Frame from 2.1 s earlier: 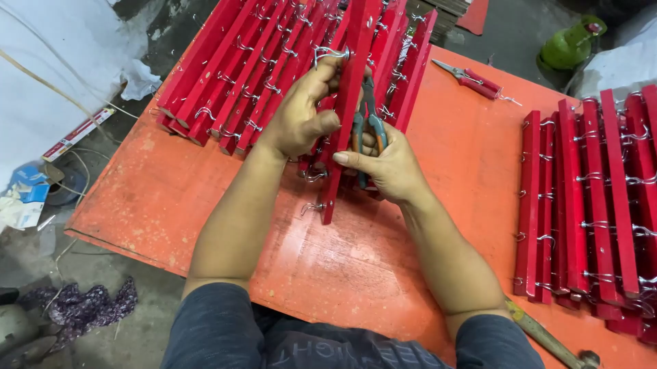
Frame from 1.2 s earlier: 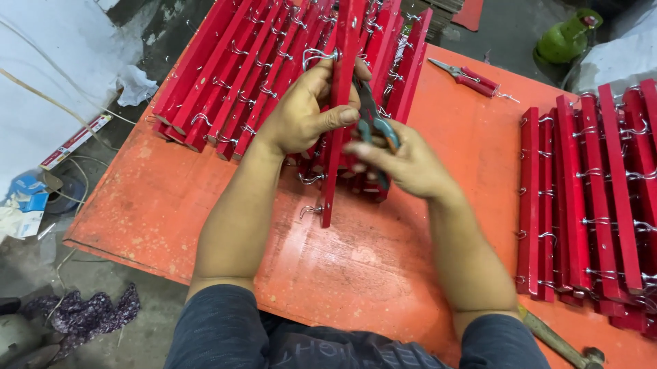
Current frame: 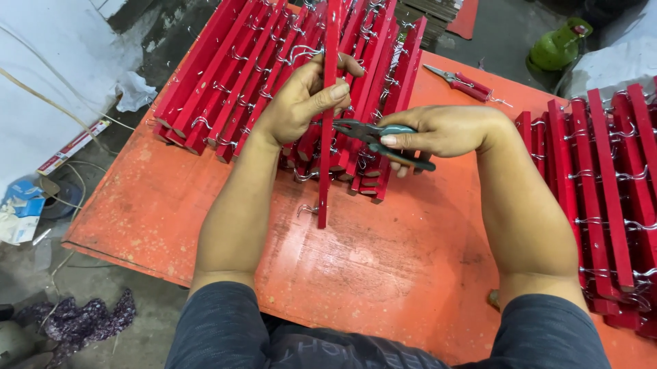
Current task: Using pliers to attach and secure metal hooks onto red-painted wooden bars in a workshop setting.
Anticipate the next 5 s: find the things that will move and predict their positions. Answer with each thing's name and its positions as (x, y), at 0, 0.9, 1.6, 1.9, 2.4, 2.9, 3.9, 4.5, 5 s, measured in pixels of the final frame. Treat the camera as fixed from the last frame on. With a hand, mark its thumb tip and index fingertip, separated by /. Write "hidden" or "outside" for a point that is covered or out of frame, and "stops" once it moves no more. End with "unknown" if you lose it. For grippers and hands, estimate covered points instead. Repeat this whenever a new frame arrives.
pliers with teal and orange handles: (380, 138) (344, 166) (366, 111) (403, 86) (443, 122) (430, 117) (381, 105) (362, 94) (367, 104)
red wooden bar with metal hooks: (330, 92) (315, 102) (328, 118) (357, 106) (468, 80) (400, 116) (359, 119) (337, 124) (310, 126)
left hand: (346, 88)/(357, 70) (319, 72)/(334, 74) (292, 44)/(312, 64) (305, 53)/(316, 63) (357, 125)/(366, 132) (353, 105)/(355, 88) (350, 109)/(362, 76) (322, 96)/(342, 74) (319, 102)/(314, 73)
right hand: (385, 140)/(385, 155) (344, 167)/(337, 185) (331, 155)/(338, 108) (362, 138)/(370, 95) (492, 83)/(470, 74) (431, 90)/(415, 97) (353, 125)/(355, 118) (329, 128)/(356, 126) (361, 113)/(380, 141)

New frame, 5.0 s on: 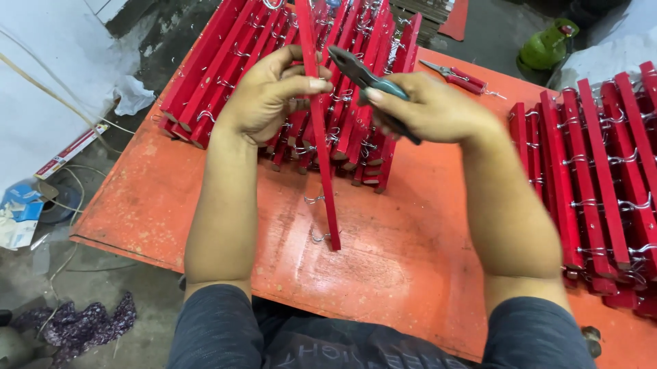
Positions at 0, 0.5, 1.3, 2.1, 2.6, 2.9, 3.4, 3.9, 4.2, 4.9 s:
pliers with teal and orange handles: (372, 86) (379, 103) (361, 117) (351, 95) (346, 104) (345, 107) (342, 110) (344, 112) (341, 111) (389, 45)
red wooden bar with metal hooks: (317, 111) (319, 109) (317, 108) (331, 104) (326, 110) (324, 110) (319, 114) (319, 120) (319, 119) (321, 124)
left hand: (325, 86)/(320, 59) (338, 98)/(330, 62) (333, 91)/(326, 60) (350, 72)/(344, 50) (268, 14)/outside (257, 11)/outside outside outside outside (331, 39)/outside
right hand: (367, 95)/(384, 123) (386, 113)/(388, 125) (366, 92)/(369, 146) (324, 131)/(347, 124) (322, 142)/(331, 126) (320, 149)/(341, 136) (316, 155)/(331, 138) (316, 156)/(333, 137) (315, 155)/(329, 139) (402, 59)/(388, 69)

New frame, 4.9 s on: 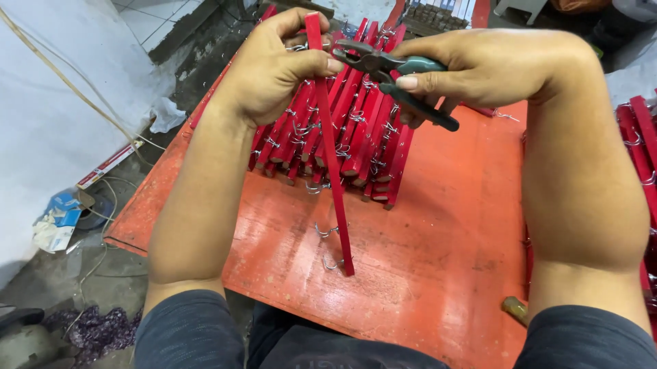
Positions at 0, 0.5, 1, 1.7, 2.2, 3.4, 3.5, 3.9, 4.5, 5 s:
pliers with teal and orange handles: (390, 74) (394, 63) (357, 107) (357, 157) (413, 140) (431, 109) (428, 111) (413, 116) (402, 123) (387, 123)
red wooden bar with metal hooks: (330, 141) (331, 141) (326, 136) (324, 140) (323, 112) (313, 77) (314, 76) (309, 80) (305, 81) (302, 80)
left hand: (339, 69)/(327, 29) (342, 66)/(333, 28) (336, 60)/(326, 31) (303, 28)/(293, 14) (277, 89)/(271, 48) (293, 125)/(281, 129) (293, 126)/(280, 129) (298, 127)/(283, 131) (306, 134)/(292, 138) (296, 133)/(285, 133)
right hand: (400, 86)/(390, 94) (393, 66)/(391, 85) (366, 78)/(361, 134) (344, 198)/(348, 175) (391, 182)/(406, 154) (417, 129)/(425, 124) (415, 132)/(422, 126) (405, 138)/(411, 134) (394, 145)/(401, 140) (380, 140)/(384, 133)

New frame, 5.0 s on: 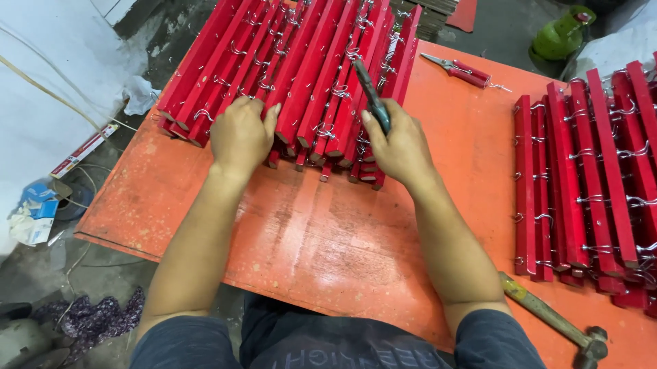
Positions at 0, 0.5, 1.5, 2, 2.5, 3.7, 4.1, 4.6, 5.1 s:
pliers with teal and orange handles: (373, 99) (342, 88) outside hidden hidden (425, 100) (413, 101) (384, 100) (364, 109)
red wooden bar with metal hooks: hidden hidden hidden outside outside (379, 148) (377, 138) (357, 133) (341, 146)
left hand: (274, 113)/(262, 113) (307, 94)/(291, 75) (612, 133)/(616, 119) outside outside (365, 182)/(383, 180) (335, 147)/(341, 154) (312, 42)/(319, 8) (287, 32)/(294, 4)
right hand: (365, 118)/(369, 111) (337, 107)/(350, 103) outside outside outside (395, 101)/(396, 115) (383, 107)/(386, 116) (357, 120)/(362, 128) (339, 134)/(351, 140)

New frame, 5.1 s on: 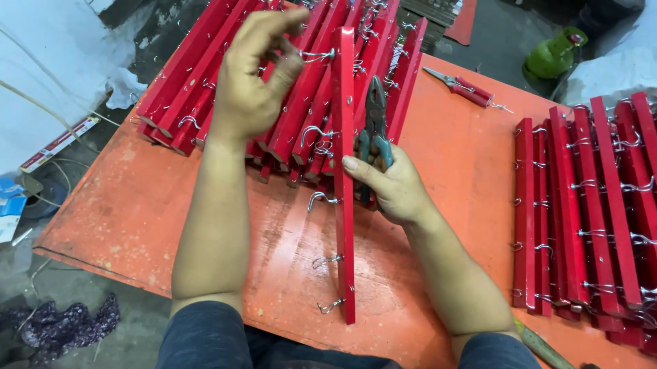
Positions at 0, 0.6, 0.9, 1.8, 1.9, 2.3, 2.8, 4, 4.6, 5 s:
pliers with teal and orange handles: (374, 135) (353, 151) (342, 159) (332, 174) (333, 174) (353, 162) (374, 135) (344, 165) (349, 166) (402, 126)
red wooden bar with metal hooks: (346, 174) (330, 199) (323, 210) (319, 236) (320, 236) (323, 234) (327, 231) (328, 230) (332, 222) (375, 175)
left hand: (296, 51)/(305, 18) (269, 29)/(329, 48) (228, 19)/(311, 60) (262, 38)/(303, 91) (271, 37)/(307, 91) (299, 58)/(314, 96) (301, 56)/(323, 90) (310, 61)/(323, 93) (261, 31)/(323, 72) (309, 76)/(323, 38)
right hand: (345, 161)/(357, 168) (326, 181)/(343, 182) (318, 190)/(326, 183) (313, 213)/(334, 208) (313, 213)/(332, 207) (348, 193)/(339, 182) (390, 138)/(375, 155) (365, 145)/(351, 201) (333, 205)/(337, 185) (378, 155)/(385, 151)

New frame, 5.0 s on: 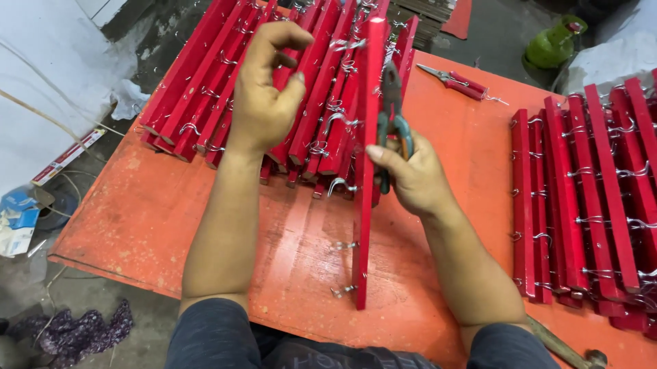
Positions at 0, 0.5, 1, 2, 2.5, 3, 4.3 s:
pliers with teal and orange handles: (391, 121) (407, 111) (405, 113) (368, 123) (364, 125) (364, 127) (386, 145)
red wooden bar with metal hooks: (368, 169) (376, 155) (372, 154) (341, 176) (340, 180) (339, 183) (328, 181)
left hand: (298, 77)/(308, 41) (355, 120)/(356, 103) (350, 119)/(358, 104) (301, 58)/(350, 74) (330, 78)/(357, 65) (355, 107)/(356, 69) (340, 117)/(346, 60)
right hand: (369, 150)/(377, 146) (383, 134)/(387, 130) (378, 140)/(382, 129) (343, 163)/(350, 145) (340, 163)/(345, 146) (339, 166)/(349, 151) (390, 146)/(393, 169)

